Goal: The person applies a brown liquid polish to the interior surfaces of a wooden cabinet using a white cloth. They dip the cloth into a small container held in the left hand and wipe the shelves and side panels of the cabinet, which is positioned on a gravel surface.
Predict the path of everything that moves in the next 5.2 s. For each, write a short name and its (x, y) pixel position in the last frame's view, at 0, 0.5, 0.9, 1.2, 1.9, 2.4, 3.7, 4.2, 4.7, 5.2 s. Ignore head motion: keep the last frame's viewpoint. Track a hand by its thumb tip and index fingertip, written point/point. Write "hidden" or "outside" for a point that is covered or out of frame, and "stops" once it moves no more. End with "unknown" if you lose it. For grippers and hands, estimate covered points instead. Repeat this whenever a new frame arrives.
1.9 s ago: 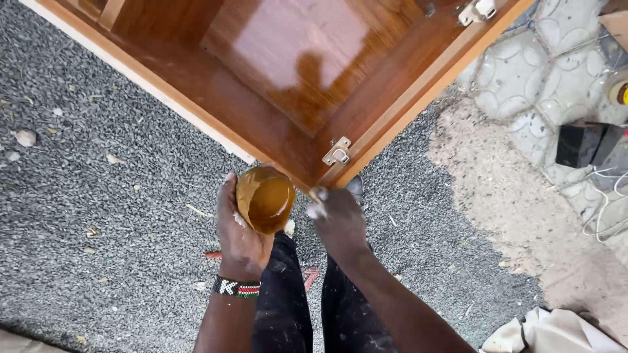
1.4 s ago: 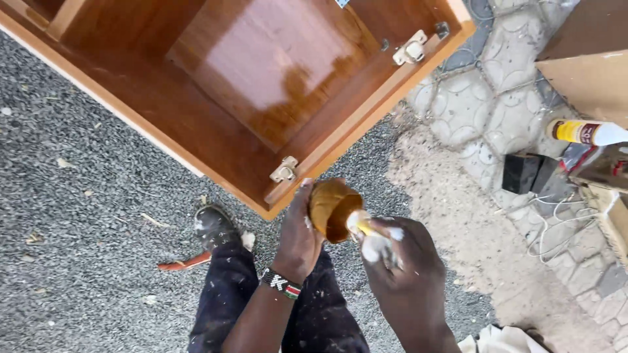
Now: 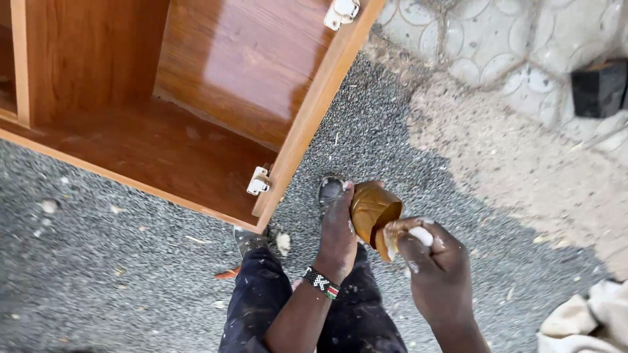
small brown polish cup: (375, 211) (277, 266) (246, 251) (234, 251) (229, 245) (241, 242) (311, 277) (317, 278) (320, 279) (320, 272)
white cloth with polish-stained pad: (402, 240) (327, 256) (277, 241) (275, 229) (275, 227) (271, 227) (318, 287) (331, 295) (325, 304) (328, 299)
left hand: (350, 189)/(372, 185) (264, 240)/(282, 244) (230, 237)/(249, 230) (215, 239)/(228, 227) (212, 231)/(227, 222) (223, 225)/(239, 214) (292, 257)/(317, 254) (298, 258)/(323, 256) (307, 262)/(323, 256) (310, 252)/(324, 251)
right hand: (396, 244)/(386, 241) (332, 253)/(327, 244) (276, 239)/(276, 235) (275, 233)/(271, 226) (274, 229)/(271, 225) (276, 225)/(271, 225) (316, 296)/(321, 286) (329, 296)/(326, 290) (331, 304)/(327, 297) (332, 301)/(326, 298)

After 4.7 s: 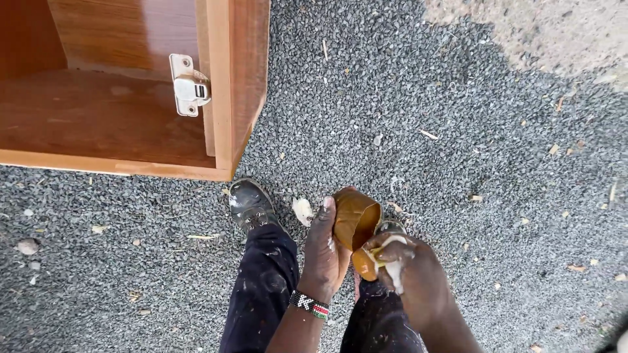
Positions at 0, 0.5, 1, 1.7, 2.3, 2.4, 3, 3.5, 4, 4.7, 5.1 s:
small brown polish cup: (355, 219) (351, 204) (351, 204) (347, 150) (353, 135) stops
white cloth with polish-stained pad: (379, 260) (381, 249) (407, 191) (368, 134) (282, 125) (277, 125) (264, 132) (271, 112) (276, 103) (267, 114) (275, 98)
left hand: (330, 204)/(353, 192) (328, 186)/(350, 181) (337, 177)/(354, 187) (338, 145)/(344, 147) (267, 120)/(277, 120) (253, 119)/(264, 119) (229, 123)/(242, 120) (215, 125)/(231, 125) (243, 135)/(231, 137) (240, 127)/(240, 138) (234, 118)/(249, 118)
right hand: (387, 258)/(378, 249) (388, 250)/(377, 249) (408, 192)/(411, 183) (369, 133)/(367, 125) (279, 121)/(284, 113) (271, 117)/(275, 111) (258, 131)/(247, 122) (267, 115)/(264, 108) (270, 107)/(267, 102) (266, 116)/(259, 106) (271, 100)/(267, 97)

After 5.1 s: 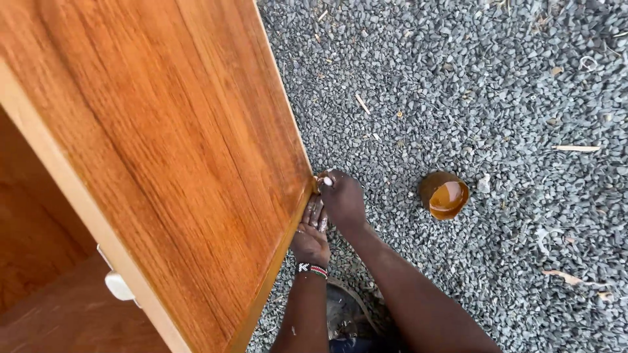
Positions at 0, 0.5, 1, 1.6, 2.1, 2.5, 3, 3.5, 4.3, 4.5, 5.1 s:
small brown polish cup: (444, 195) (444, 195) (444, 195) (444, 195) (444, 195) (444, 195) (433, 194) (438, 190) (460, 198) (462, 225) outside
white cloth with polish-stained pad: (323, 181) (291, 281) outside (393, 215) (445, 193) (444, 196) (447, 210) (450, 200) (492, 224) (508, 241) (165, 347)
left hand: (290, 215)/(305, 210) (280, 226)/(294, 234) (264, 245)/(283, 235) (339, 219)/(349, 210) (402, 213)/(405, 201) (404, 211)/(407, 200) (416, 182)/(424, 191) (427, 172)/(430, 185) (446, 181)/(447, 187) (443, 210)/(456, 206) outside
right hand: (318, 185)/(314, 182) (284, 283)/(271, 280) outside/(228, 351) (390, 220)/(390, 204) (446, 205)/(453, 198) (446, 202)/(445, 198) (447, 209)/(445, 207) (460, 194)/(456, 201) (508, 224)/(504, 217) (526, 247)/(512, 232) outside/(158, 304)

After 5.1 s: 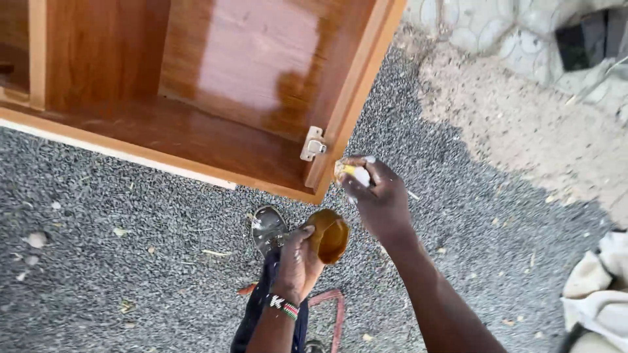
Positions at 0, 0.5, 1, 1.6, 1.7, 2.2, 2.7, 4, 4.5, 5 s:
small brown polish cup: (327, 236) (256, 228) (259, 175) (276, 174) (281, 176) (279, 174) (280, 148) (343, 18) (242, 154) (221, 274)
white cloth with polish-stained pad: (352, 175) (369, 105) (387, 56) (366, 180) (382, 141) (332, 206) (322, 164) outside (376, 100) (343, 166)
left hand: (312, 227)/(322, 218) (232, 229)/(251, 212) (235, 171)/(251, 148) (238, 160)/(268, 152) (245, 164)/(276, 156) (241, 172)/(273, 158) (241, 148)/(267, 138) (293, 21)/(319, 4) (204, 161)/(223, 135) (196, 272)/(212, 240)
right hand: (346, 175)/(347, 163) (365, 123)/(366, 116) (392, 69)/(390, 70) (375, 180)/(365, 166) (386, 145)/(377, 133) (339, 202)/(326, 196) (342, 189)/(334, 179) outside (366, 110)/(372, 95) (334, 182)/(336, 168)

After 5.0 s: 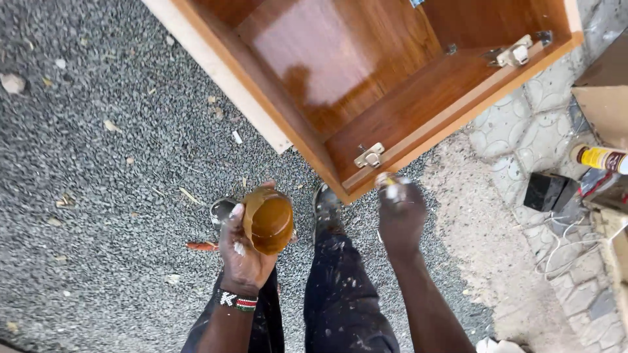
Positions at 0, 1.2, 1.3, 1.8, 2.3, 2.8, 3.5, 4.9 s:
small brown polish cup: (268, 221) (275, 206) (278, 206) (280, 205) (283, 200) (288, 199) (280, 182) (248, 152)
white cloth with polish-stained pad: (391, 187) (312, 212) (287, 219) (288, 211) (305, 219) (300, 207) (317, 208) outside
left hand: (243, 208)/(266, 188) (241, 197)/(270, 179) (245, 198)/(271, 179) (253, 195)/(276, 181) (255, 195)/(276, 178) (261, 195)/(276, 179) (250, 178)/(270, 162) (213, 150)/(238, 128)
right hand: (377, 195)/(382, 186) (310, 221)/(311, 201) (287, 226)/(284, 207) (288, 218)/(287, 204) (302, 220)/(302, 207) (291, 213)/(300, 203) (307, 193)/(307, 192) outside

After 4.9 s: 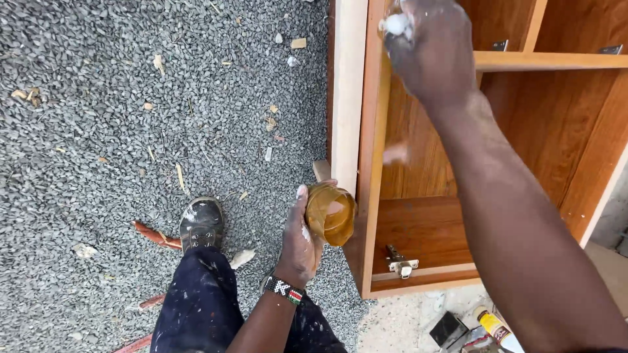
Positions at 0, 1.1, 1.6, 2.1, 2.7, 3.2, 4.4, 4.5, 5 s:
small brown polish cup: (331, 213) (362, 226) (387, 253) (464, 318) outside outside (575, 279) (575, 283) (558, 311)
white cloth with polish-stained pad: (394, 25) (382, 244) (421, 284) outside outside outside (585, 235) (578, 274) (596, 228)
left hand: (299, 190)/(331, 183) (339, 206)/(368, 199) (359, 224)/(391, 217) (452, 286)/(467, 275) (536, 350)/(538, 344) (541, 340)/(539, 337) (558, 263)/(572, 248) (556, 270)/(575, 252) (535, 308)/(547, 281)
right hand: (393, 35)/(403, 46) (389, 251)/(383, 230) (424, 288)/(425, 268) outside/(465, 347) outside outside (583, 243)/(585, 233) (579, 272)/(579, 262) (592, 237)/(598, 229)

